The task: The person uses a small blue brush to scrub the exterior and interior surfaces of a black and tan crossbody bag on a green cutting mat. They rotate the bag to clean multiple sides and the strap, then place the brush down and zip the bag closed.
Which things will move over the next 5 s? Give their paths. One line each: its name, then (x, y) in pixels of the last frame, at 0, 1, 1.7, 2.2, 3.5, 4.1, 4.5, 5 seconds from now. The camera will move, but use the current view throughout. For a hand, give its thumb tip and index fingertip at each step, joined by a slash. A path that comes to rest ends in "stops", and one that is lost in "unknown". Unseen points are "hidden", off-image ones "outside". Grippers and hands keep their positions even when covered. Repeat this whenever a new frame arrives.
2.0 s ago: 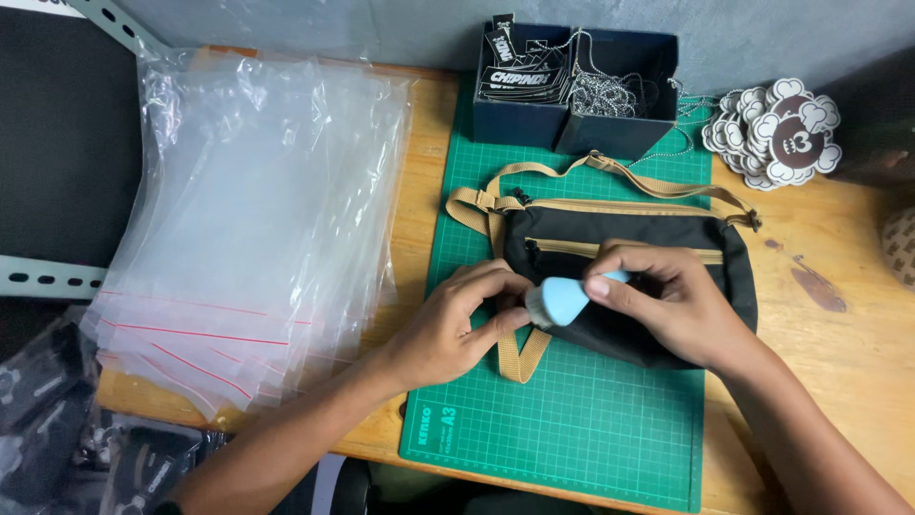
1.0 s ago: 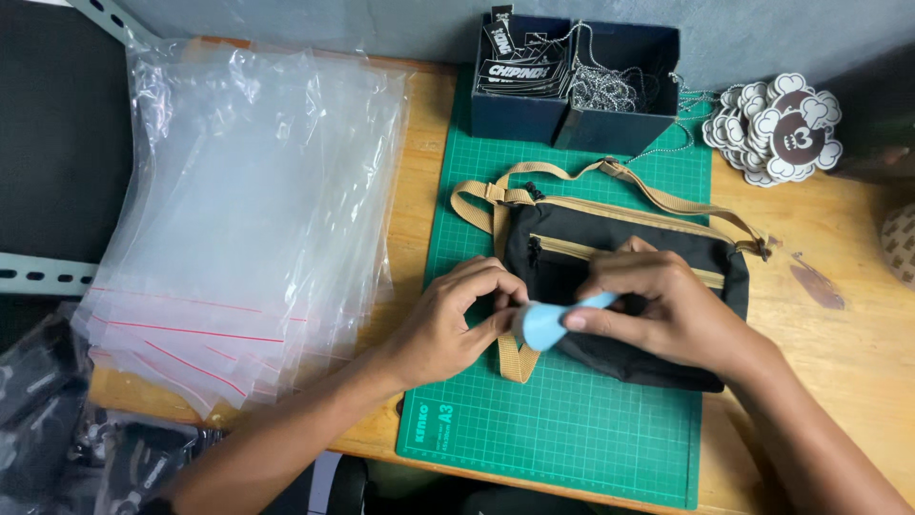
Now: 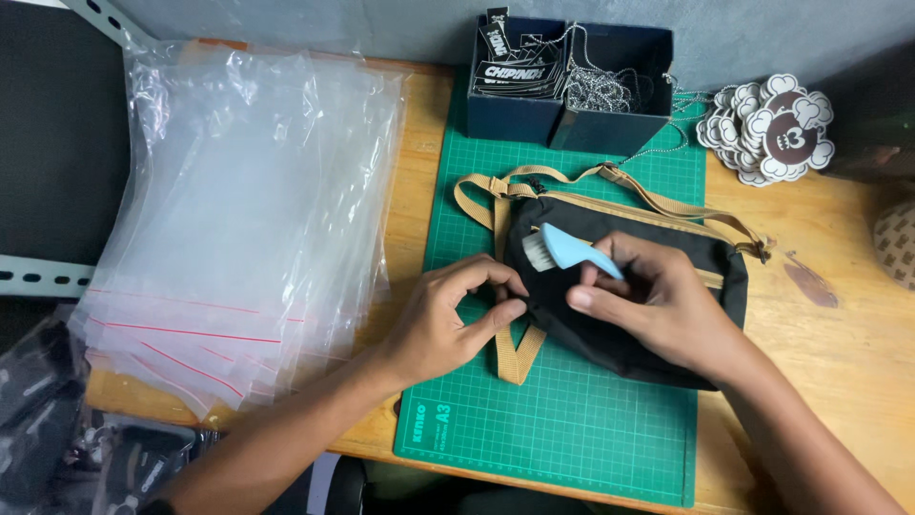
small light blue brush: (569, 249) (515, 306) (524, 303) (562, 297) (544, 300) (522, 309) (539, 301) (501, 313)
left hand: (520, 304)/(520, 296) (505, 316)/(517, 300) (502, 304)/(514, 300) (515, 311)/(532, 296) stops
right hand: (571, 294)/(591, 293) (532, 310)/(528, 301) (537, 305)/(535, 305) (581, 288)/(580, 300) (568, 299)/(574, 299) (548, 303)/(539, 306) (559, 288)/(556, 299) (525, 308)/(519, 310)

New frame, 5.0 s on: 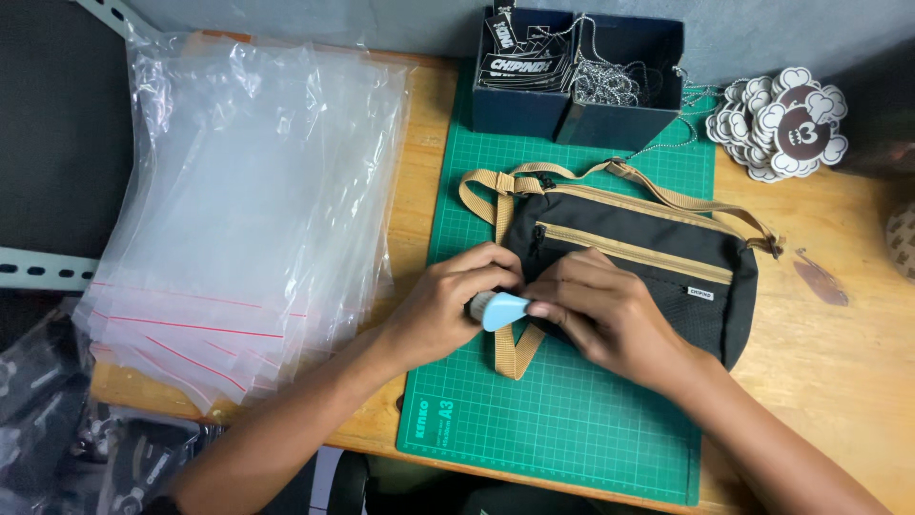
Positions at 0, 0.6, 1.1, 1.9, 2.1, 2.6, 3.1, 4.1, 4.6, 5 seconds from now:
small light blue brush: (506, 309) (538, 301) (574, 265) (571, 309) (565, 310) (580, 300) (583, 302) (573, 308) (593, 293) (561, 309)
left hand: (520, 305)/(519, 293) (518, 305)/(520, 293) (520, 308)/(528, 291) (520, 314)/(525, 297) (521, 312)/(526, 294) (525, 315)/(530, 306) (527, 314)/(528, 305) (532, 318)/(530, 298) stops
right hand: (530, 304)/(524, 307) (554, 294)/(540, 280) (582, 280)/(560, 241) (539, 350)/(545, 299) (541, 332)/(542, 309) (546, 336)/(553, 314) (549, 336)/(558, 313) (540, 324)/(557, 307) (596, 291)/(584, 264) (561, 324)/(567, 303)

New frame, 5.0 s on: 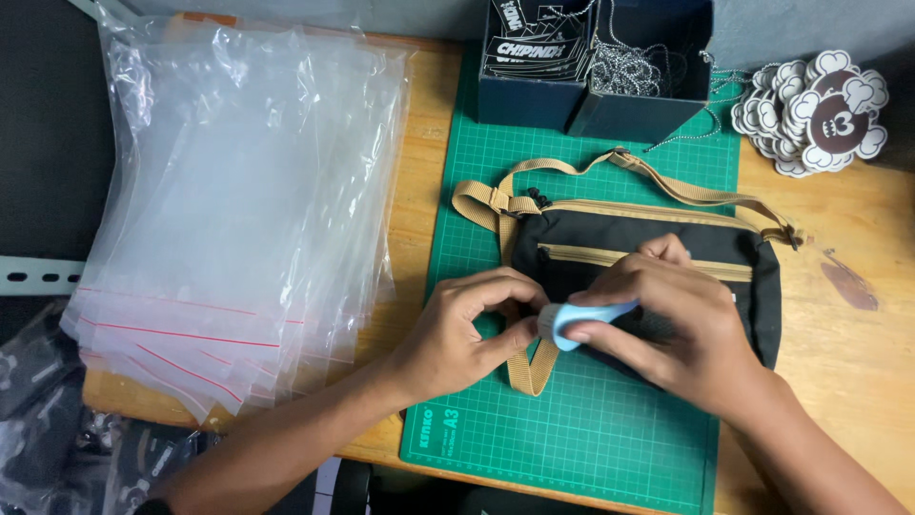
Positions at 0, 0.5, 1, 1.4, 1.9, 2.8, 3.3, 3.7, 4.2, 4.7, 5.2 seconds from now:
small light blue brush: (575, 320) (567, 312) (561, 325) (680, 228) (586, 333) (556, 342) (550, 305) (534, 339) (535, 253) (686, 204) (783, 255)
black and tan crossbody bag: (646, 293) (646, 296) (648, 302) (646, 308) (655, 307) (651, 304) (641, 308) (634, 311) (633, 308) (627, 313) (622, 304)
left hand: (545, 327)/(547, 310) (544, 326)/(545, 312) (545, 325)/(544, 315) (548, 332)/(552, 326) (549, 331)/(545, 317) (537, 327)/(538, 321) (525, 344)/(543, 270) (541, 379)/(542, 233) (537, 368)/(536, 215) (540, 328)/(542, 228) (527, 335)/(544, 225)
right hand: (574, 337)/(581, 314) (571, 325)/(576, 312) (564, 338)/(571, 322) (712, 215)/(695, 202) (596, 343)/(579, 313) (568, 344)/(551, 330) (572, 315)/(572, 309) (551, 344)/(548, 340) (553, 265)/(553, 252) (735, 240)/(715, 215) (862, 258)/(839, 254)

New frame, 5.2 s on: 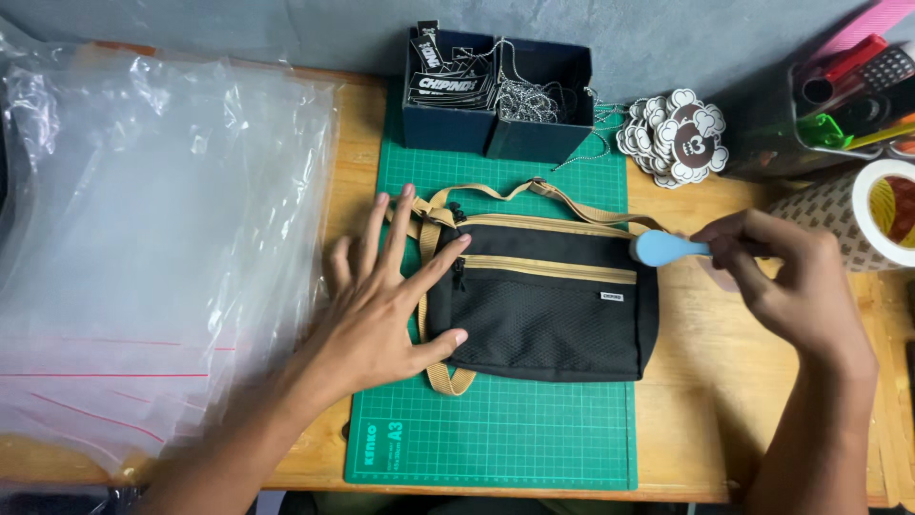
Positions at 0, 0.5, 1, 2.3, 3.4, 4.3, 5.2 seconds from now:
small light blue brush: (666, 249) (576, 298) (589, 293) (580, 296) (472, 344) (449, 307) (458, 295)
left hand: (463, 338)/(470, 234) (469, 344)/(461, 233) (468, 346)/(461, 234) (476, 368)/(461, 235) (461, 389)/(462, 238) (463, 385)/(462, 237) (457, 373)/(458, 239)
right hand: (720, 247)/(705, 245) (615, 296)/(608, 300) (627, 287)/(629, 295) (614, 297)/(612, 301) (513, 344)/(487, 340) (488, 316)/(467, 298) (507, 300)/(487, 294)

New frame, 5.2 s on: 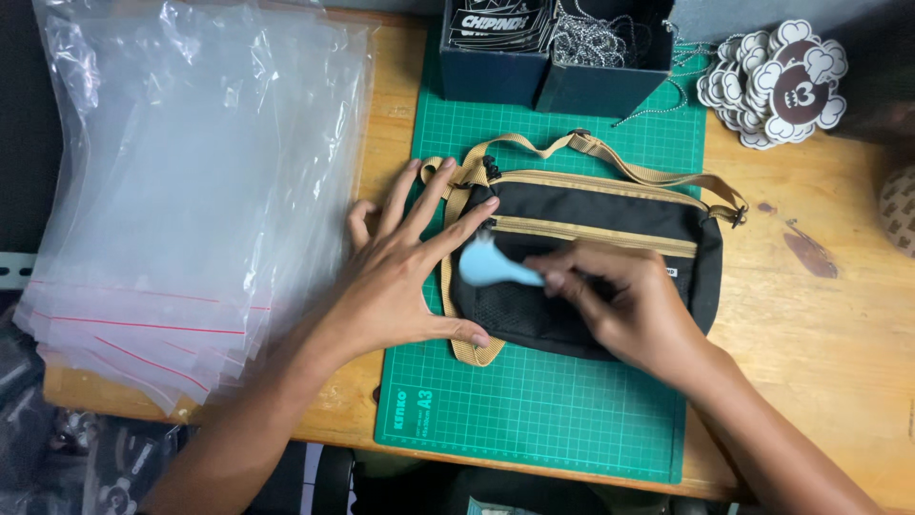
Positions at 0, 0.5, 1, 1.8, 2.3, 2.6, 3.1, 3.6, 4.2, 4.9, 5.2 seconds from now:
small light blue brush: (495, 266) (579, 267) (604, 338) (663, 267) (684, 265) (661, 226) (643, 207) (687, 225) (747, 244) (680, 335) (678, 317)
black and tan crossbody bag: (589, 266) (581, 269) (582, 269) (577, 267) (571, 259) (570, 256) (569, 259) (568, 253) (563, 258) stops
left hand: (490, 347)/(497, 205) (490, 342)/(495, 204) (496, 319)/(495, 206) (483, 324)/(494, 231) (483, 318)/(491, 229) (480, 318)/(490, 226) (479, 322)/(492, 230) (482, 318)/(490, 229) (481, 297)/(489, 220) (599, 334)/(626, 284) (599, 329)/(621, 282)
right hand: (548, 275)/(526, 267) (642, 267)/(626, 268) (657, 313)/(635, 317) (730, 266)/(713, 270) (751, 258)/(735, 270) (729, 240)/(714, 239) (710, 232)/(681, 217) (753, 232)/(738, 236) (833, 247)/(797, 239) (725, 292)/(697, 305) (732, 282)/(704, 289)

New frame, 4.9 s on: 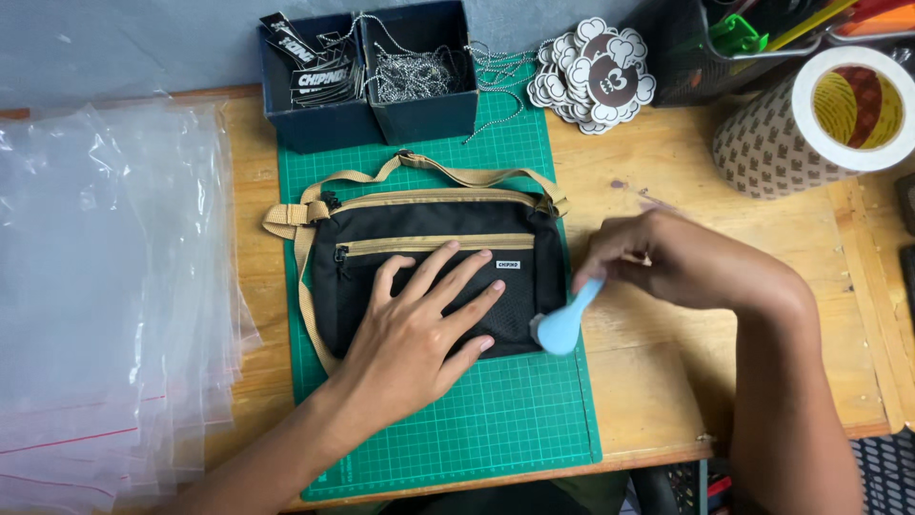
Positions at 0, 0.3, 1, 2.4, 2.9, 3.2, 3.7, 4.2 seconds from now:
small light blue brush: (566, 322) (564, 305) (551, 290) (571, 231) (552, 281) (570, 232) (569, 223) (521, 268)
left hand: (489, 340)/(501, 287) (485, 335)/(495, 287) (472, 295)/(462, 297) (509, 346)/(475, 276) (504, 345)/(475, 278) (504, 343)/(474, 278) (505, 346)/(474, 278) (503, 348)/(512, 283)
right hand: (593, 272)/(575, 290) (600, 261)/(579, 273) (562, 273)/(569, 263) (589, 225)/(615, 221) (567, 267)/(581, 260) (588, 221)/(607, 228) (589, 216)/(606, 215) (551, 286)/(550, 250)

